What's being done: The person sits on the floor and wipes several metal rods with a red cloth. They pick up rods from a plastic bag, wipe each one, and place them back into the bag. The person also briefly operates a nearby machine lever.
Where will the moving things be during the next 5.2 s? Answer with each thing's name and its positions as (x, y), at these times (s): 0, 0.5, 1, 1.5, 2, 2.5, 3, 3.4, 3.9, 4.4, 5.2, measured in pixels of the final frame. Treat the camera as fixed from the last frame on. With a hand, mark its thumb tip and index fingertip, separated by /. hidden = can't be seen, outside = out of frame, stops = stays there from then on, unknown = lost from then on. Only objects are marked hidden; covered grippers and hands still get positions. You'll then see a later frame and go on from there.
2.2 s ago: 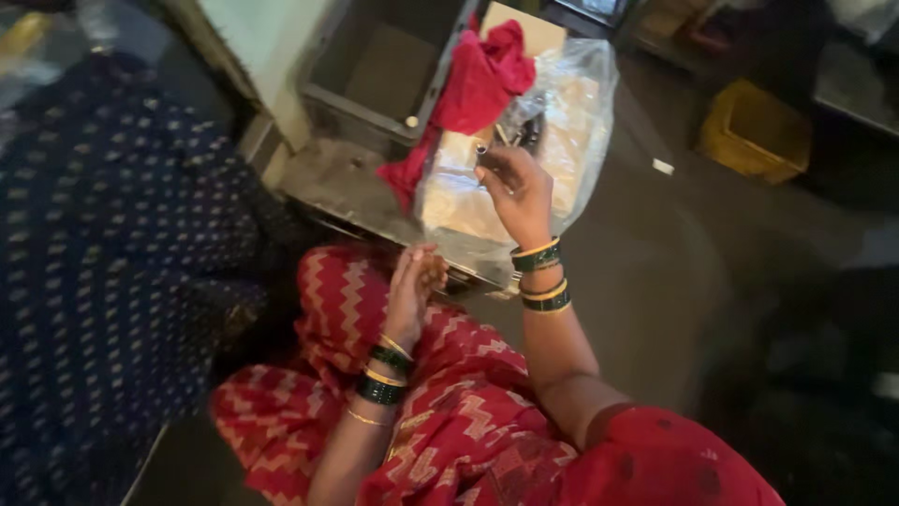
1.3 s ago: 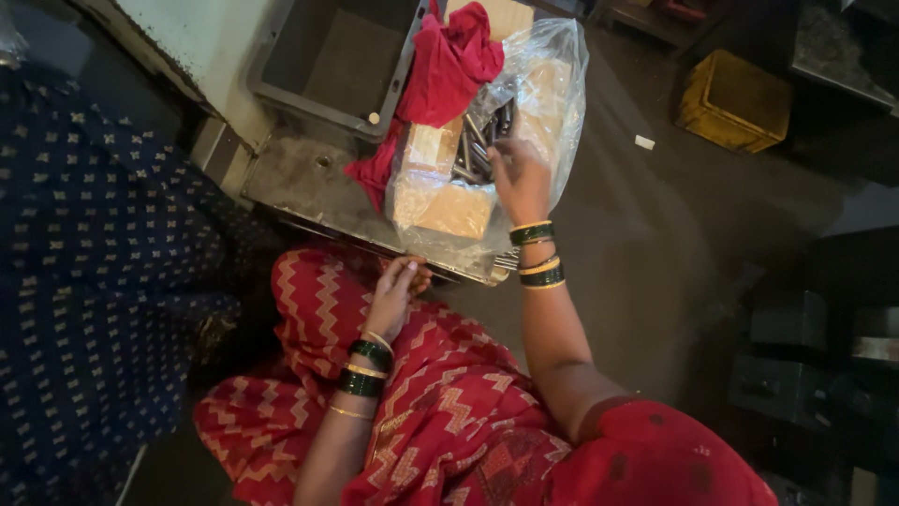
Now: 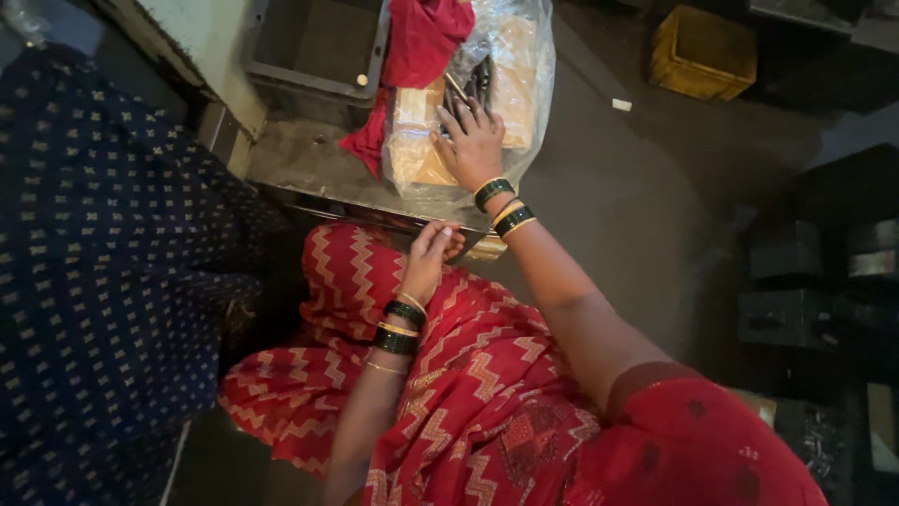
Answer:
small red wiping cloth: (365, 142) (365, 142) (365, 142) (371, 127) (381, 208) (378, 186) (365, 188) (417, 158) (477, 48) (505, 46) (522, 55)
sliding machine door with steel handle and blue cloth cover: (84, 197) (84, 197) (84, 197) (84, 197) (84, 197) (84, 197) (84, 197) (84, 197) (84, 197) outside outside
left hand: (446, 231)/(456, 228) (442, 228)/(452, 227) (430, 205)/(440, 203) (428, 195)/(435, 189) (368, 159)/(381, 131) (367, 171)/(372, 143) (384, 187)/(384, 157) (434, 161)/(452, 145) (352, 60)/(335, 35) outside outside
right hand: (434, 135)/(442, 107) (431, 129)/(439, 103) (429, 114)/(431, 81) (385, 135)/(378, 117) (418, 170)/(413, 152) (420, 139)/(417, 127) (399, 188)/(377, 148) (444, 125)/(431, 127) (478, 55)/(478, 28) (466, 52)/(469, 36) (478, 66)/(481, 39)

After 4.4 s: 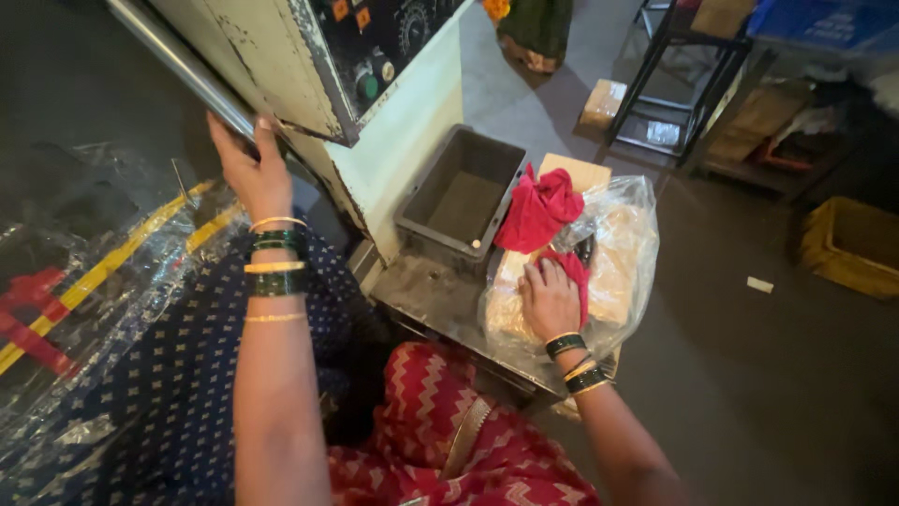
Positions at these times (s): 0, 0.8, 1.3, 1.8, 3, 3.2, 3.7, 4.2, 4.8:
small red wiping cloth: (569, 274) (577, 295) (577, 289) (597, 309) stops
sliding machine door with steel handle and blue cloth cover: (133, 288) (40, 437) outside outside outside outside outside (71, 414) (114, 377)
left hand: (268, 122)/(202, 99) (202, 205)/(194, 218) (33, 391)/(43, 402) outside outside outside (174, 333)/(100, 332) (314, 192)/(245, 173) (337, 168)/(266, 145)
right hand: (523, 281)/(530, 266) (534, 292)/(541, 270) (551, 289)/(569, 259) (450, 354)/(445, 343) (400, 430)/(390, 426) (403, 424)/(393, 419) (423, 389)/(415, 382) (461, 376)/(451, 369) (416, 174)/(408, 158)

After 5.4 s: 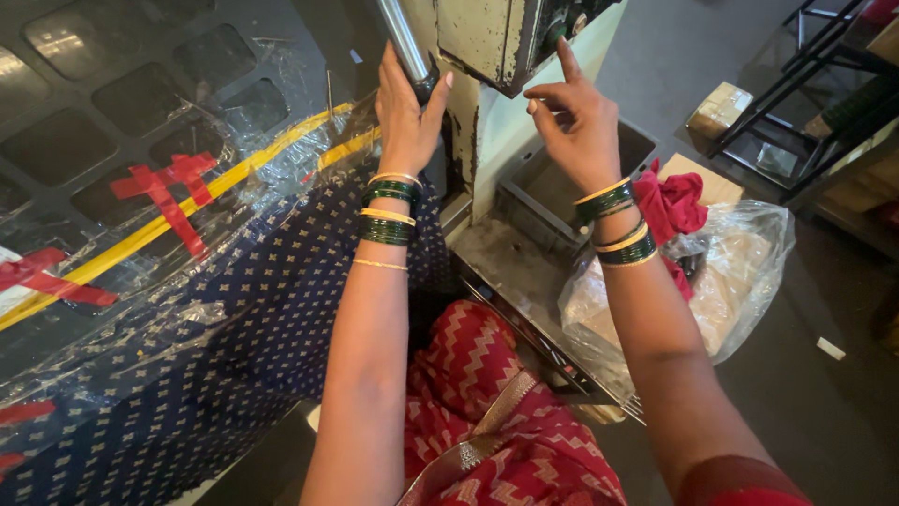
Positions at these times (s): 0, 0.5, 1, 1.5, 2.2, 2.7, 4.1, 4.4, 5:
small red wiping cloth: (678, 280) (678, 280) (678, 280) (678, 280) (637, 303) (557, 349) (604, 430) (623, 440) (606, 440)
sliding machine door with steel handle and blue cloth cover: (211, 218) (214, 218) (219, 216) (250, 208) (366, 294) stops
left hand: (448, 77)/(389, 38) (450, 80)/(394, 39) (453, 80)/(396, 39) (448, 85)/(393, 62) (583, 367)/(580, 325) (547, 340)/(579, 337) (599, 424)/(613, 427) (624, 432)/(636, 445) (599, 441)/(601, 451)
right hand: (536, 101)/(531, 92) (543, 102)/(538, 94) (547, 98)/(544, 88) (630, 202)/(629, 182) (640, 322)/(646, 315) (552, 376)/(563, 364) (668, 424)/(630, 399) (704, 418)/(670, 400) (679, 419)/(646, 405)

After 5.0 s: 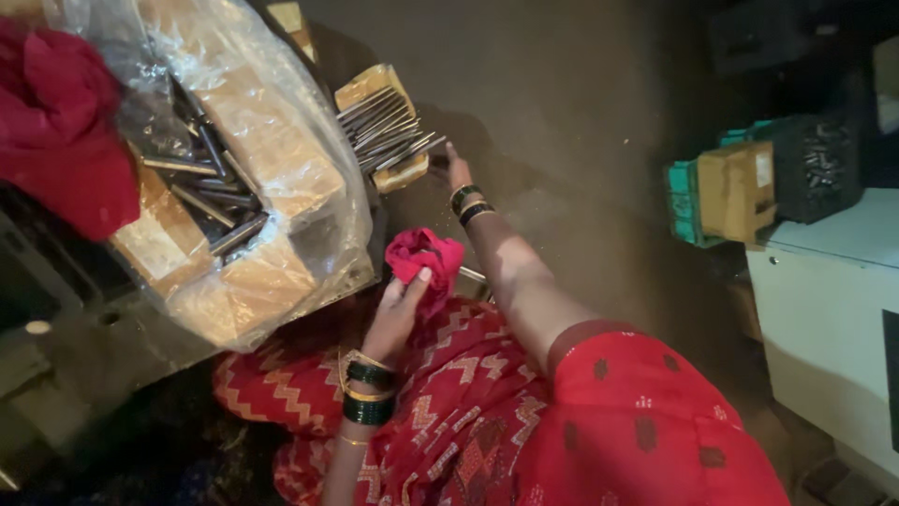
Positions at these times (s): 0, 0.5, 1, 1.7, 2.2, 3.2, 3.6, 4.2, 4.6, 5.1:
small red wiping cloth: (426, 261) (416, 272) (419, 277) (433, 283) (437, 284) (451, 292) (454, 292) (453, 287) (459, 292) (462, 296)
left hand: (423, 271)/(435, 262) (411, 282)/(423, 278) (402, 268)/(410, 281) (410, 273)/(416, 287) (412, 285)/(420, 270) (425, 294)/(428, 280) (427, 296)/(431, 282) (428, 293)/(431, 276) (432, 304)/(440, 286) (435, 311)/(446, 291)
right hand: (443, 122)/(419, 138) (406, 132)/(411, 125) (392, 123)/(404, 107) (388, 132)/(380, 122) (404, 106)/(413, 78) (396, 102)/(404, 72) (407, 106)/(416, 77) (418, 87)/(417, 65) (419, 95)/(426, 84) (423, 97)/(437, 62)

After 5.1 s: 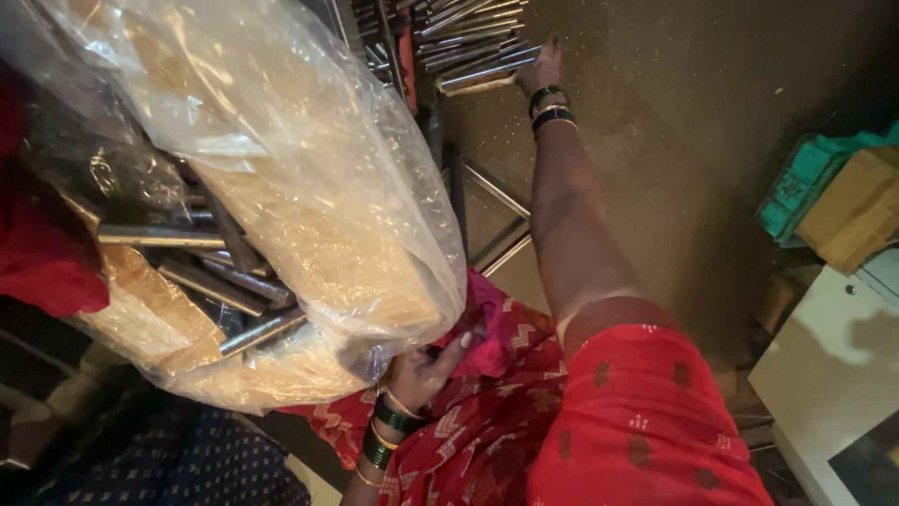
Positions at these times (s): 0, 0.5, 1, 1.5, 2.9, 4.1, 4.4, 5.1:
small red wiping cloth: (483, 326) (486, 325) (487, 323) (486, 319) (382, 490) outside outside outside
pair of long metal rods: (490, 69) (490, 70) (496, 77) (505, 109) (396, 369) outside outside outside
left hand: (451, 357)/(469, 340) (456, 355)/(470, 341) (463, 347)/(471, 328) (476, 326)/(481, 327) outside/(370, 471) outside outside outside
right hand: (509, 62)/(547, 1) (504, 70)/(537, 24) (507, 65)/(522, 48) (509, 90)/(526, 84) (540, 400)/(532, 361) outside outside/(305, 492) outside/(325, 484)

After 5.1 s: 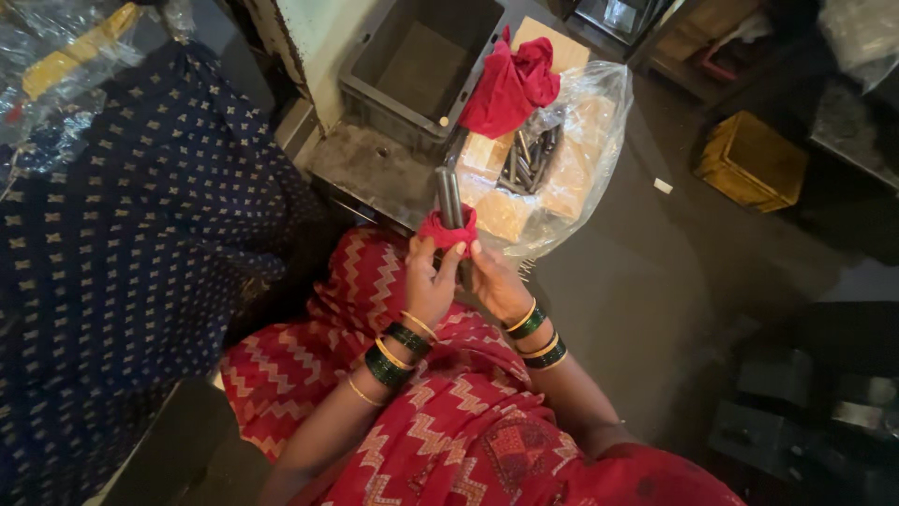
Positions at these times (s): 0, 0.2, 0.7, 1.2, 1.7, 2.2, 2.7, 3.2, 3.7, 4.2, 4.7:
small red wiping cloth: (449, 231) (449, 230) (483, 218) (463, 251) (476, 246) (495, 241) (493, 253) (517, 277) (575, 284) (568, 305) (540, 271)
pair of long metal rods: (451, 214) (450, 211) (490, 198) (465, 234) (475, 238) (489, 232) (487, 232) (487, 214) (490, 229) (508, 239) (504, 241)
left hand: (459, 247)/(458, 237) (464, 243)/(457, 230) (437, 233)/(442, 225) (453, 202)/(459, 198) (484, 211)/(468, 211) (513, 213)/(501, 214) (502, 204)/(491, 204) (495, 188)/(482, 184) (495, 208)/(484, 201) (512, 214)/(503, 207) (521, 233)/(512, 227)
right hand: (478, 241)/(452, 242) (485, 248)/(466, 237) (514, 226)/(491, 219) (502, 243)/(476, 244) (500, 232)/(473, 214) (499, 255)/(488, 243) (493, 258)/(492, 234) (523, 278)/(529, 267) (596, 278)/(589, 277) (579, 286)/(577, 290) (563, 283)/(551, 282)

